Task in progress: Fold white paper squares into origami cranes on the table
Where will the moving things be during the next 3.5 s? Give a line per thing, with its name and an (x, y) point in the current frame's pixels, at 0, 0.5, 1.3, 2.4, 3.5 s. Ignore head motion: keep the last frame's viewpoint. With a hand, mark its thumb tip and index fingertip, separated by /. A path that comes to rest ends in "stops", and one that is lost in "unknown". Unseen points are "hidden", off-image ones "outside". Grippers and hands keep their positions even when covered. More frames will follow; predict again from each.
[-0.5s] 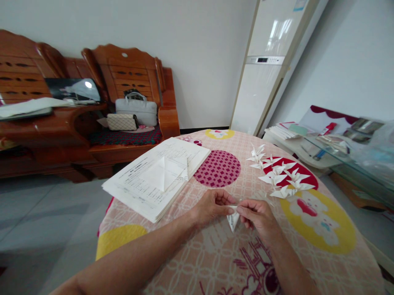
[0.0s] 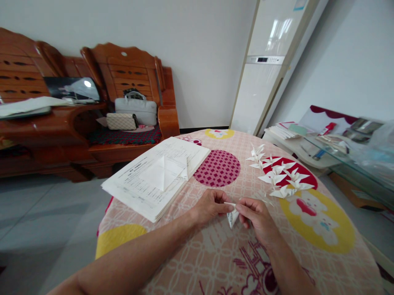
white folded origami paper: (232, 216) (233, 219) (236, 216) (232, 207) (227, 204)
left hand: (237, 209)/(230, 208) (237, 206)/(230, 210) (237, 213)/(234, 205) (229, 203)/(230, 196) (229, 198)/(225, 196)
right hand: (237, 204)/(239, 215) (238, 206)/(242, 218) (238, 202)/(241, 216) (235, 206)/(229, 201) (238, 205)/(232, 206)

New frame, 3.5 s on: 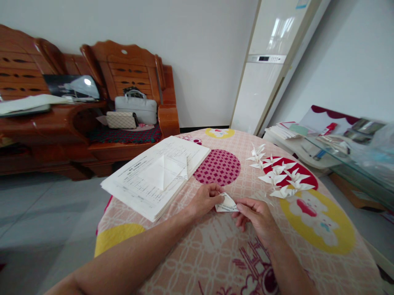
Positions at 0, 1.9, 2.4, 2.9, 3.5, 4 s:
white folded origami paper: (227, 204) (225, 203) (226, 203) (226, 205) (233, 204) (235, 203)
left hand: (229, 198)/(225, 196) (228, 195)/(223, 200) (228, 197)/(223, 201) (229, 198)/(225, 202) (230, 205)/(232, 209) (232, 208)/(232, 213)

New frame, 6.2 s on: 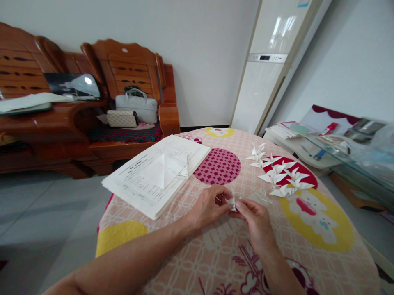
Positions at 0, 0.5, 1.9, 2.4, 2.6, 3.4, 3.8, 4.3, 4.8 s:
white folded origami paper: (233, 204) (233, 204) (233, 206) (234, 211) (234, 213) (230, 212) (227, 211) (230, 209) (228, 208)
left hand: (229, 206)/(232, 200) (229, 206)/(232, 200) (226, 205)/(232, 202) (222, 208)/(227, 209) (223, 210)/(229, 210) (221, 207)/(226, 209) (232, 203)/(227, 209) (221, 204)/(227, 199) (219, 201)/(224, 201)
right hand: (236, 202)/(234, 205) (236, 202)/(232, 204) (235, 207)/(231, 204) (242, 211)/(243, 211) (241, 214)/(241, 215) (232, 212)/(232, 216) (231, 211)/(230, 209) (238, 211)/(235, 216) (236, 211)/(234, 217)

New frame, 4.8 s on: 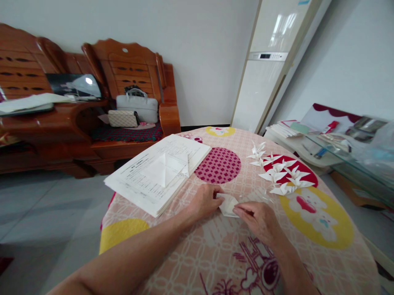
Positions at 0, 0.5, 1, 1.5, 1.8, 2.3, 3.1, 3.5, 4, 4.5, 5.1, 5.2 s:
left hand: (219, 199)/(225, 199) (220, 207)/(228, 214) (224, 216)/(226, 215) (224, 215)/(226, 214) (224, 215)/(227, 214) (224, 215)/(227, 213) (217, 204)/(223, 205) (217, 203)/(223, 203) (214, 198)/(218, 200) (218, 197)/(216, 199) stops
right hand: (237, 209)/(235, 215) (238, 212)/(235, 217) (237, 209)/(234, 210) (235, 201)/(233, 204) (234, 201)/(233, 207) (240, 207)/(237, 207) (239, 216)/(235, 217) (239, 215)/(237, 219) stops

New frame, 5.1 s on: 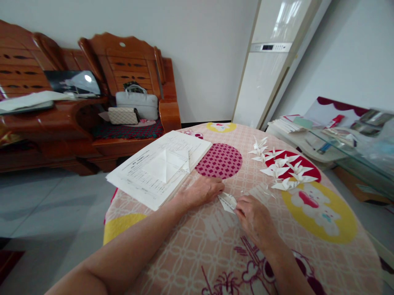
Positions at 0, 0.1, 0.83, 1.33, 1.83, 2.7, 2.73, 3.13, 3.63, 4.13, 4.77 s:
left hand: (220, 191)/(218, 194) (219, 190)/(218, 195) (224, 200)/(232, 202) (228, 203)/(235, 201) (227, 203)/(234, 204) (223, 199)/(231, 200) (223, 199)/(230, 199) (217, 192)/(221, 194) (217, 186)/(222, 186) (218, 197)/(224, 196) (219, 199)/(231, 199)
right hand: (239, 209)/(237, 215) (239, 209)/(237, 216) (241, 211)/(237, 219) (245, 212)/(238, 213) (245, 213)/(241, 220) (232, 208)/(227, 200) (232, 207)/(226, 197) (230, 206)/(226, 206) (230, 207)/(226, 209) (231, 206)/(226, 200) (231, 207)/(227, 201)

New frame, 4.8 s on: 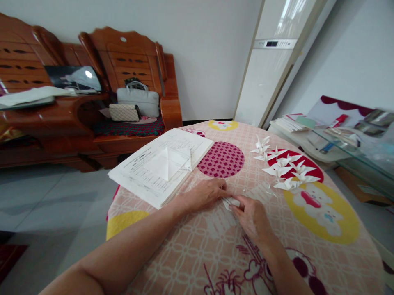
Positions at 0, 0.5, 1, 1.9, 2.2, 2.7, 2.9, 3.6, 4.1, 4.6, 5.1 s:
right hand: (233, 205)/(229, 200) (233, 206)/(231, 202) (234, 206)/(230, 200) (234, 207)/(230, 202) (233, 206)/(230, 202) (239, 206)/(243, 211) (239, 207)/(244, 210) (241, 201)/(240, 205) (241, 208)/(234, 210) (238, 209)/(232, 212) (244, 208)/(238, 208)

